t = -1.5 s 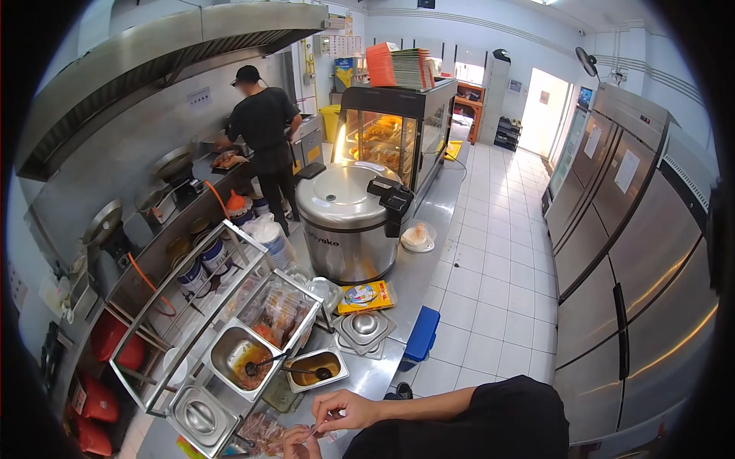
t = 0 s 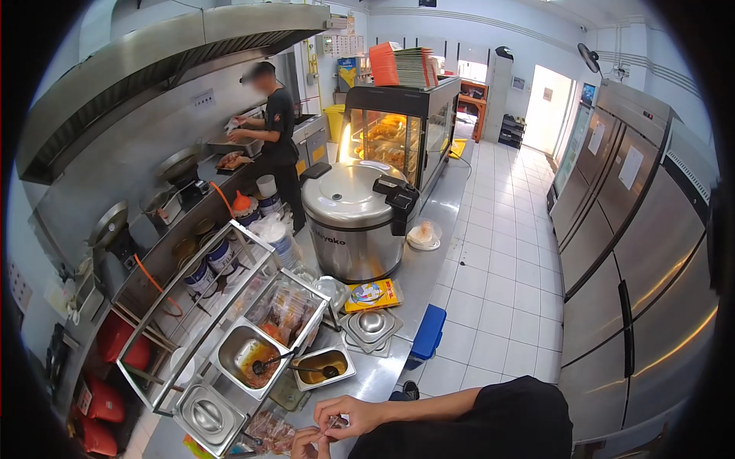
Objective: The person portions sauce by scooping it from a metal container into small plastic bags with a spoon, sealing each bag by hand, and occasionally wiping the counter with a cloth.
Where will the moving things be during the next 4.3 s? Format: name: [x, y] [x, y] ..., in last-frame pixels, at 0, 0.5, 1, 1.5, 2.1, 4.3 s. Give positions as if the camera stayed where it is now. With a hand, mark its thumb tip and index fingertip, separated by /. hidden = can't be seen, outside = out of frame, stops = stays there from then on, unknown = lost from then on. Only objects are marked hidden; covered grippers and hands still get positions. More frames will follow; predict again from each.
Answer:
small plastic sauce bag: [328, 427] [329, 427] [333, 428] [327, 431] [275, 436] hidden
left hand: [322, 436]/[319, 435] [321, 436]/[316, 435] [327, 434]/[321, 433] [333, 437]/[326, 435] [281, 434]/[272, 434] unknown
right hand: [330, 435]/[328, 430] [332, 429]/[332, 424] [335, 432]/[333, 429] [335, 435]/[330, 430] [352, 418]/[345, 412] unknown

